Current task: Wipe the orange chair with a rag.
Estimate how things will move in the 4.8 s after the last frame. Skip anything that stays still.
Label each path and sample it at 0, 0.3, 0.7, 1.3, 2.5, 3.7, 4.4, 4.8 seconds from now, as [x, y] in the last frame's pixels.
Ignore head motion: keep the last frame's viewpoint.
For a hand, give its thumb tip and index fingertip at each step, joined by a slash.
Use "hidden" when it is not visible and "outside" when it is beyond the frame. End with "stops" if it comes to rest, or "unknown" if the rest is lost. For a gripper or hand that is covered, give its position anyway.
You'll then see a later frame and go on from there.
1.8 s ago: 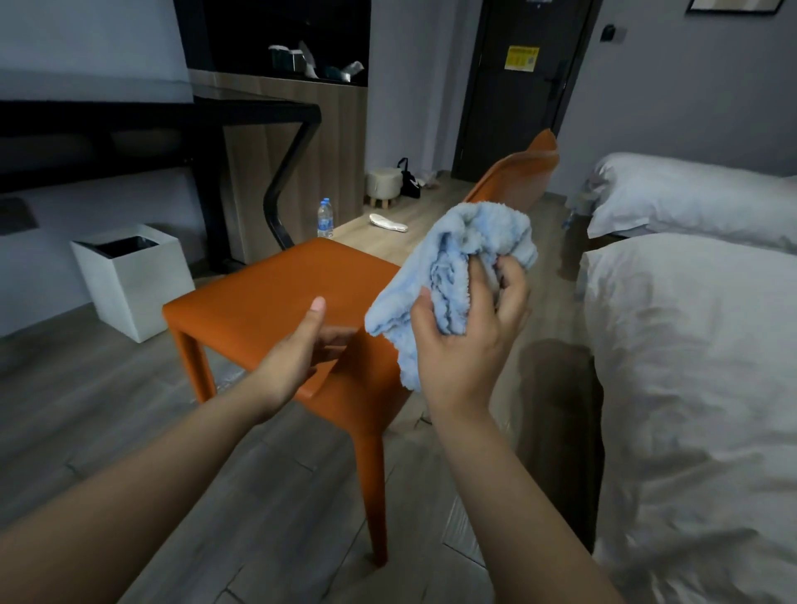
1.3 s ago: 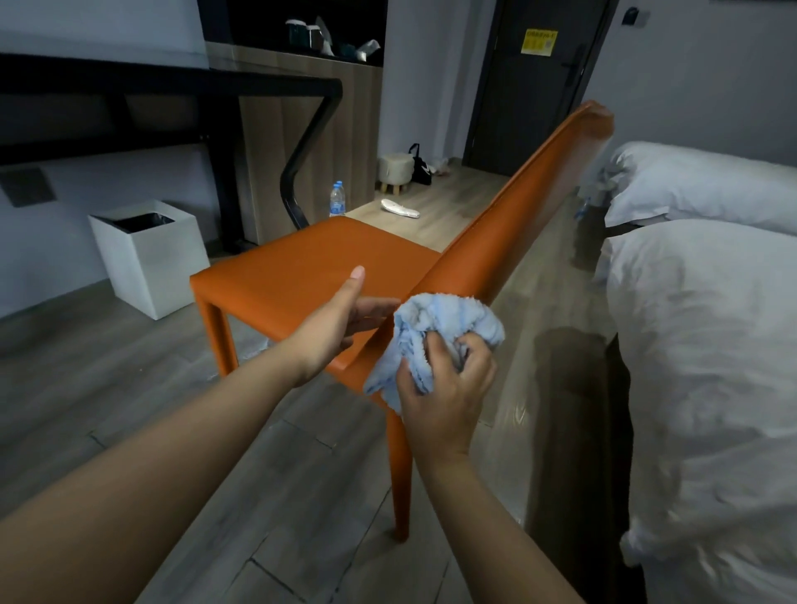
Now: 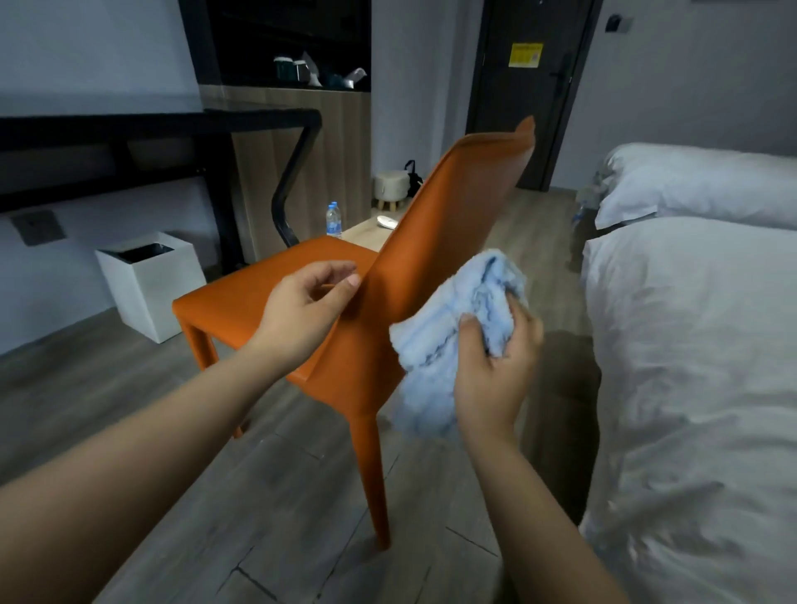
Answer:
light blue rag: [448, 334] [465, 235] [453, 252] [403, 364] [506, 271] [429, 347] [463, 343] [521, 213]
left hand: [356, 274]/[360, 262] [380, 231]/[384, 222] [388, 242]/[414, 252] [412, 273]/[394, 240] [421, 281]/[388, 282] [460, 197]/[456, 178] [462, 198]/[455, 184] [469, 192]/[464, 180]
right hand: [465, 310]/[494, 282] [487, 200]/[516, 173] [467, 224]/[492, 203] [417, 333]/[436, 318] [526, 240]/[539, 229] [444, 312]/[456, 301] [484, 308]/[477, 312] [549, 181]/[553, 174]

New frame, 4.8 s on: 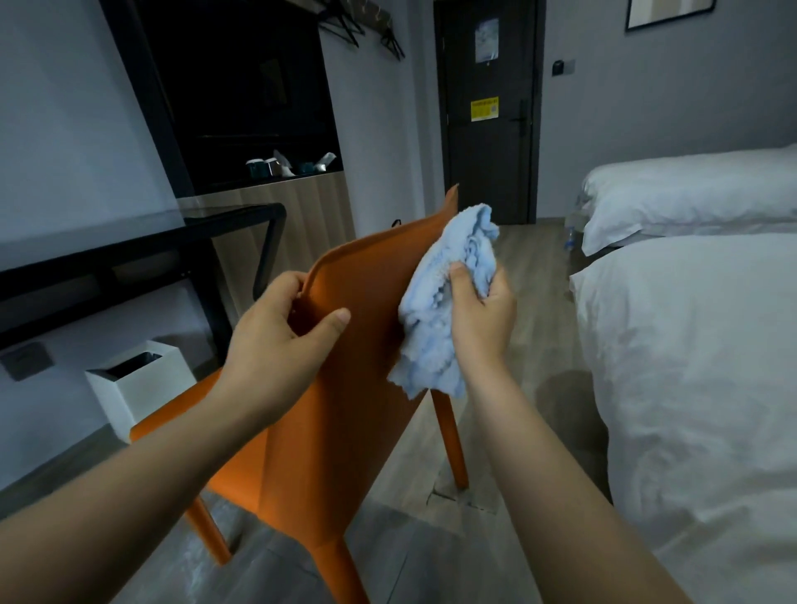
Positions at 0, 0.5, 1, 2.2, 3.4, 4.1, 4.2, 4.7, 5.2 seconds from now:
light blue rag: [438, 299] [418, 358] [399, 447] [478, 408] outside [400, 66] [397, 75] [363, 104] [365, 104]
left hand: [348, 306]/[340, 295] [382, 263]/[377, 218] [383, 263]/[381, 222] [370, 271]/[367, 238] outside [338, 71]/[329, 81] [339, 80]/[327, 91] [319, 111]/[303, 118] [372, 106]/[359, 114]
right hand: [458, 262]/[463, 253] [437, 317]/[434, 320] [412, 407]/[406, 412] [503, 338]/[482, 329] outside [387, 53]/[374, 59] [381, 63]/[370, 69] [346, 95]/[331, 97] [343, 92]/[324, 95]

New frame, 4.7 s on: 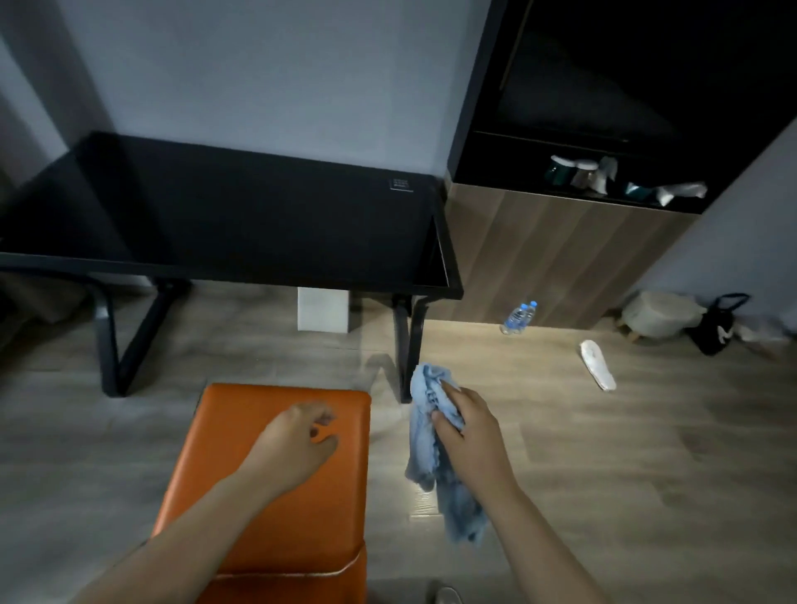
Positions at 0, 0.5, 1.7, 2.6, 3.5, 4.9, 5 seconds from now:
light blue rag: [435, 446] [460, 434] [449, 568] outside outside [375, 593] [381, 601]
left hand: [339, 430]/[337, 407] [385, 499]/[368, 483] outside outside outside [370, 579]/outside [371, 592]/outside
right hand: [438, 408]/[437, 379] [439, 401]/[421, 378] [433, 564]/[417, 565] [436, 603]/[412, 598] [367, 544]/[347, 534] [373, 535]/[356, 530] [374, 544]/[356, 540]

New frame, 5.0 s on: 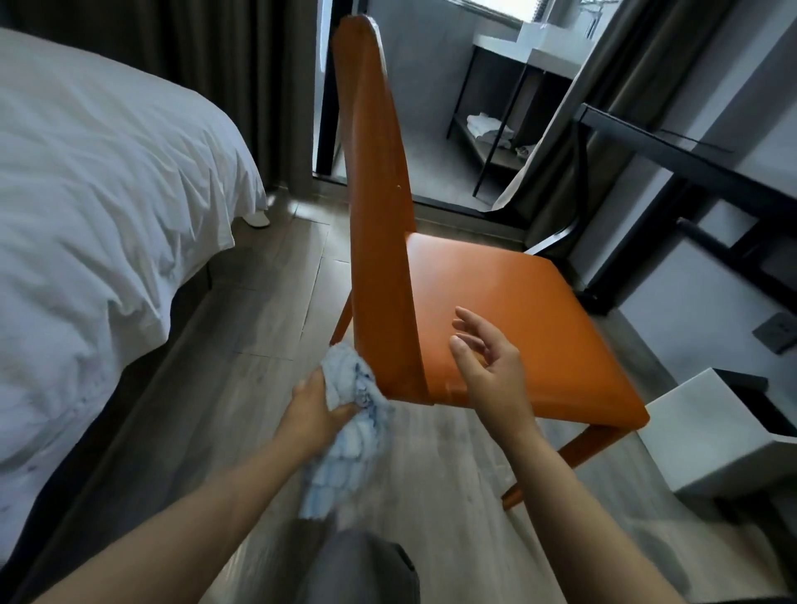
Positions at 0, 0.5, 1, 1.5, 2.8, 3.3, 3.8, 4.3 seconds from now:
light blue rag: [349, 426] [285, 295] [308, 123] [343, 202] [316, 157] [341, 197] [349, 324] [313, 249]
left hand: [367, 394]/[346, 363] [290, 259]/[253, 228] [303, 43]/[275, 45] [339, 116]/[331, 136] [307, 86]/[297, 100] [341, 113]/[336, 135] [354, 268]/[358, 285] [310, 180]/[320, 218]
right hand: [454, 335]/[459, 303] [391, 196]/[394, 192] [392, 198]/[389, 204] [393, 198]/[393, 204] [389, 193]/[391, 204] [391, 192]/[393, 206] [390, 195]/[389, 201] [390, 194]/[389, 200]

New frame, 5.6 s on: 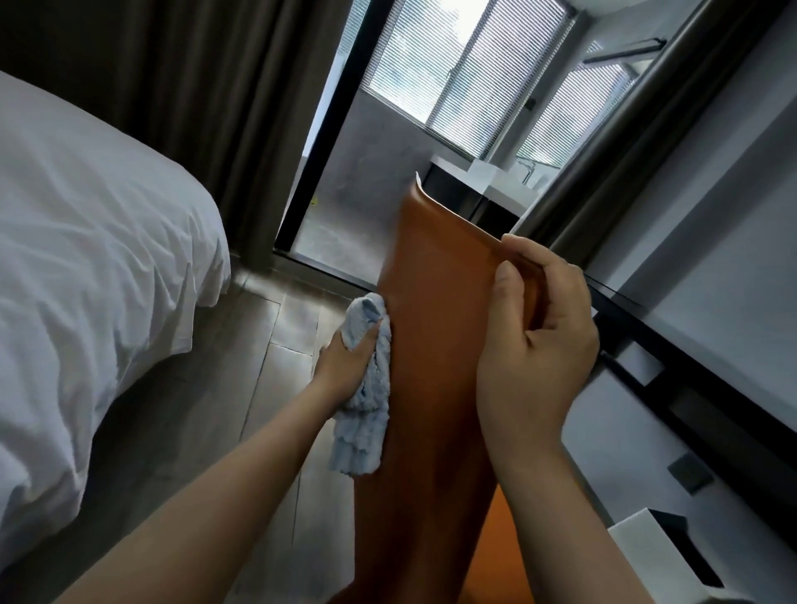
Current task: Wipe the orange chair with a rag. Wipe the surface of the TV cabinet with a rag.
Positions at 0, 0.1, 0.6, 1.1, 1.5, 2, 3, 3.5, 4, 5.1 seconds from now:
light blue rag: [365, 386] [359, 413] [321, 438] [350, 461] outside outside hidden hidden hidden outside
left hand: [384, 312]/[373, 328] [379, 341]/[369, 357] [350, 384]/[327, 387] [377, 379]/[355, 356] outside/[408, 542] [559, 596]/outside unknown
right hand: [511, 270]/[507, 241] [512, 269]/[504, 241] [514, 268]/[506, 241] [531, 275]/[518, 238] outside/[533, 557] outside unknown

